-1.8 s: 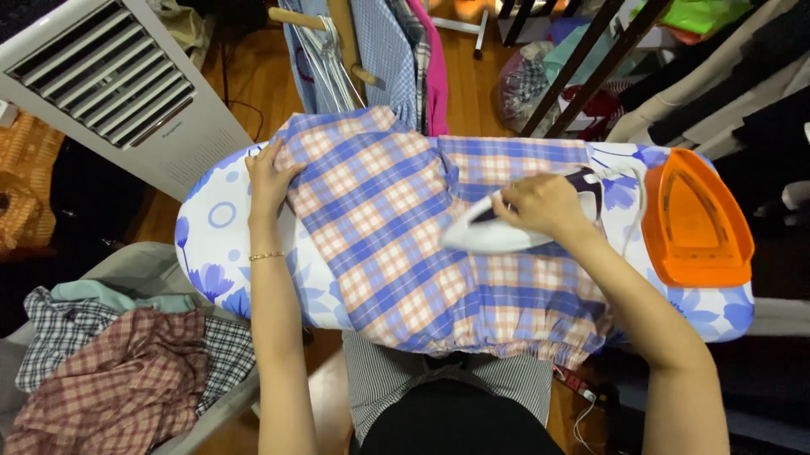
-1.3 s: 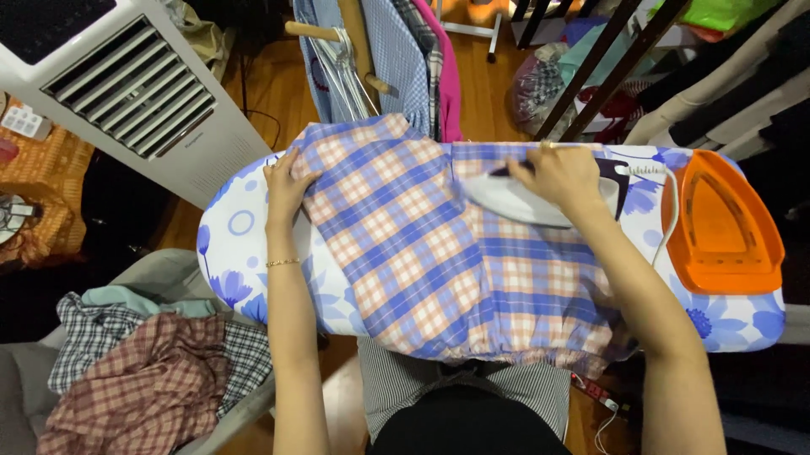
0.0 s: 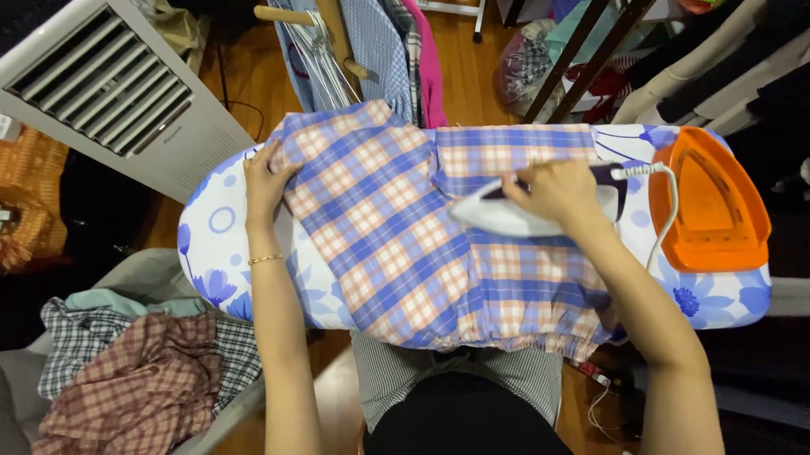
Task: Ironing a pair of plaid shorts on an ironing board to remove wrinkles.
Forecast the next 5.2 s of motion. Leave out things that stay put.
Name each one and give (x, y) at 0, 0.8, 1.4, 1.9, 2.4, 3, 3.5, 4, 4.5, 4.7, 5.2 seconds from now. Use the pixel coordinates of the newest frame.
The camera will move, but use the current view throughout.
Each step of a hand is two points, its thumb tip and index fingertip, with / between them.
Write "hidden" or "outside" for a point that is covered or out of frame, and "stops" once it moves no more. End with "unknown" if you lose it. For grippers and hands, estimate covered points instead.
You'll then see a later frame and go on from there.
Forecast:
white and purple iron: (538, 206) (563, 297) (760, 207) (742, 221) (757, 220) stops
blue and pink plaid shorts: (445, 238) (445, 238) (445, 238) (445, 238) (445, 238) (454, 239) (456, 257) (456, 238) (458, 238) (457, 235) (451, 234)
left hand: (304, 166)/(278, 140) (304, 169)/(278, 141) (305, 160)/(280, 136) (303, 161)/(280, 140) (364, 258)/(320, 229) (341, 309)/(327, 280) (358, 352)/(360, 331) (337, 177)/(324, 158) (338, 127)/(339, 117) (311, 130)/(312, 116) (288, 131)/(283, 127)
right hand: (508, 182)/(528, 186) (551, 283)/(568, 276) (745, 152)/(778, 133) (728, 167)/(762, 156) (618, 231)/(636, 199) (582, 289)/(576, 268) (578, 358)/(561, 347) (538, 272)/(529, 264) (388, 136)/(387, 118) (395, 128)/(385, 116) (393, 130)/(385, 119)

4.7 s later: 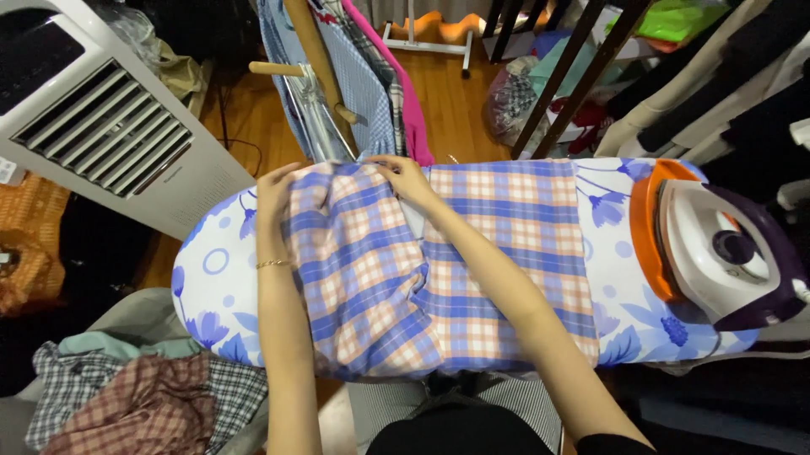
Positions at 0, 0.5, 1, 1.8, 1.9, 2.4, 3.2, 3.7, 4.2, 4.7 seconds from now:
left hand: (296, 173)/(298, 160) (273, 175)/(269, 171) (258, 177)/(252, 159) (316, 155)/(314, 159) (341, 168)/(326, 173) (331, 171)/(318, 171) (314, 150)/(299, 155) (277, 173)/(255, 183) (262, 183)/(266, 178) (272, 199)/(263, 190)

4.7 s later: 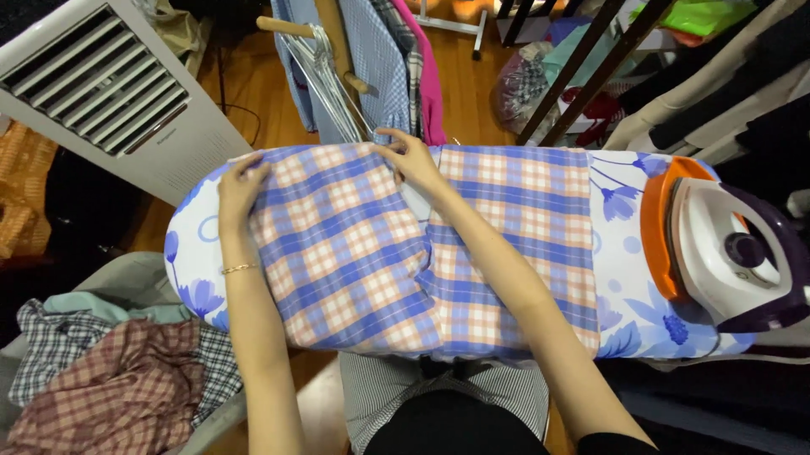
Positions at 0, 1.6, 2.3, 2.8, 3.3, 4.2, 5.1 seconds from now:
white and purple iron: (737, 253) (758, 246) (526, 224) (524, 179) (533, 266) (532, 248) (360, 248)
left hand: (272, 165)/(264, 155) (260, 172)/(246, 153) (267, 178)/(248, 155) (265, 177)/(245, 152) (261, 181)/(242, 157) (260, 180)/(240, 158) (251, 177)/(239, 155)
right hand: (372, 150)/(374, 133) (753, 204)/(805, 218) (502, 211)/(519, 196) (494, 162)/(509, 143) (522, 258)/(518, 235) (513, 239)/(523, 218) (334, 261)/(326, 232)

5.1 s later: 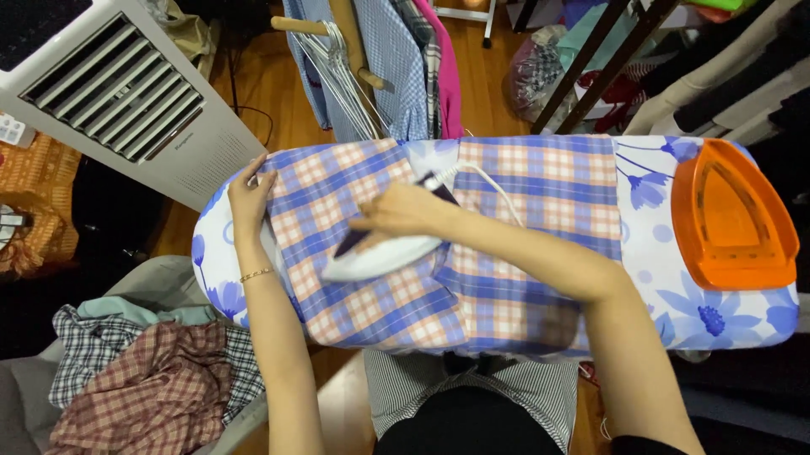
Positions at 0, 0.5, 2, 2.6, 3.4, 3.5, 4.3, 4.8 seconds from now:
white and purple iron: (390, 240) (358, 169) (368, 238) (380, 209) (398, 259) (403, 275) (361, 150) (400, 286)
left hand: (277, 173)/(264, 152) (263, 165)/(261, 151) (271, 170)/(234, 149) (274, 172)/(240, 151) (272, 174)/(245, 155) stops
right hand: (364, 254)/(355, 225) (307, 173)/(320, 150) (335, 249)/(333, 220) (350, 205)/(351, 185) (365, 279)/(370, 248) (373, 301)/(377, 267) (309, 145)/(330, 122) (368, 326)/(373, 288)

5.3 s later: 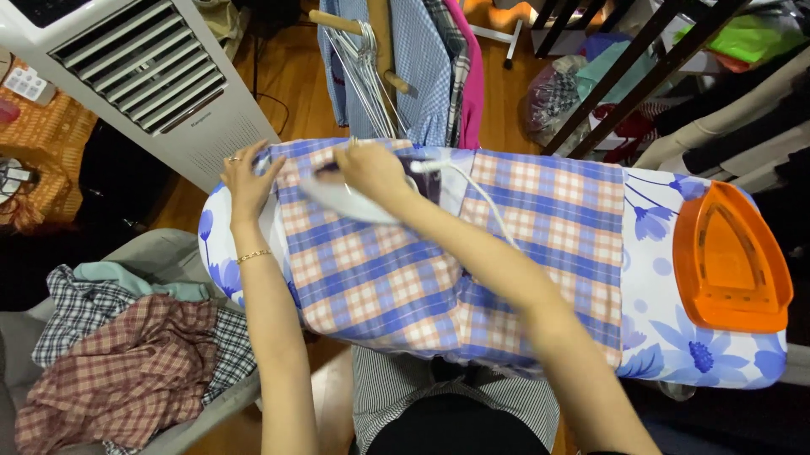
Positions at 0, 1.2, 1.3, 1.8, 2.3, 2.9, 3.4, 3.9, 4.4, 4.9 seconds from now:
white and purple iron: (371, 187) (389, 237) (387, 194) (390, 199) (414, 290) (381, 177) (401, 281) (440, 342) (564, 306) (547, 275)
left hand: (288, 158)/(268, 143) (230, 148)/(246, 155) (232, 148)/(245, 155) (298, 166)/(261, 137) (296, 167)/(260, 135) (297, 164)/(263, 136) (297, 164)/(265, 137) (290, 160)/(267, 141) stops
right hand: (329, 169)/(346, 163) (356, 233)/(365, 213) (352, 186)/(360, 163) (345, 206)/(366, 178) (380, 327)/(391, 289) (331, 171)/(358, 148) (362, 303)/(372, 269) (404, 399)/(427, 362) (530, 301)/(563, 287) (515, 270)/(545, 257)

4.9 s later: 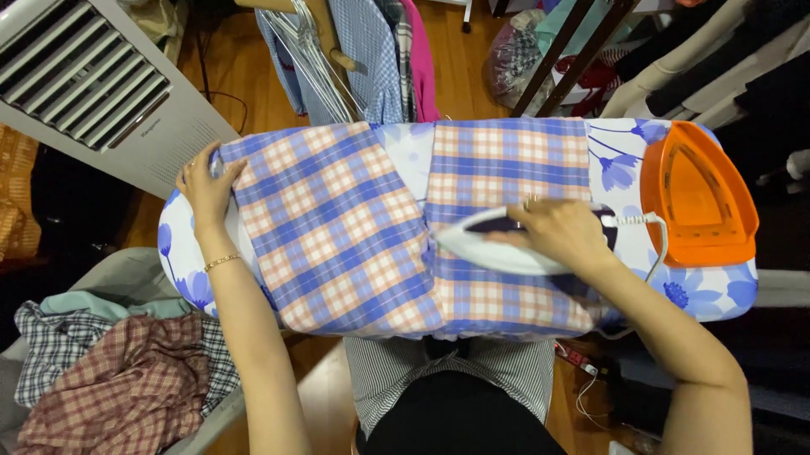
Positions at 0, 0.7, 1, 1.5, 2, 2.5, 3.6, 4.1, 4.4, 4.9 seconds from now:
white and purple iron: (525, 239) (519, 223) (518, 148) (512, 172) (529, 284) (540, 158) (514, 255) (510, 248) (507, 245) (504, 240)
left hand: (248, 160)/(220, 143) (247, 160)/(220, 144) (248, 158)/(221, 142) (245, 157)/(218, 141) (243, 161)/(216, 145) (246, 160)/(219, 144) (413, 238)/(407, 232) (406, 263)/(401, 257) stops
right hand: (492, 239)/(521, 221) (491, 223)/(516, 206) (483, 129)/(520, 117) (479, 164)/(508, 147) (515, 288)/(511, 275) (508, 146)/(541, 131) (476, 264)/(504, 245) (473, 246)/(505, 232) (468, 236)/(504, 225) (464, 233)/(498, 219)

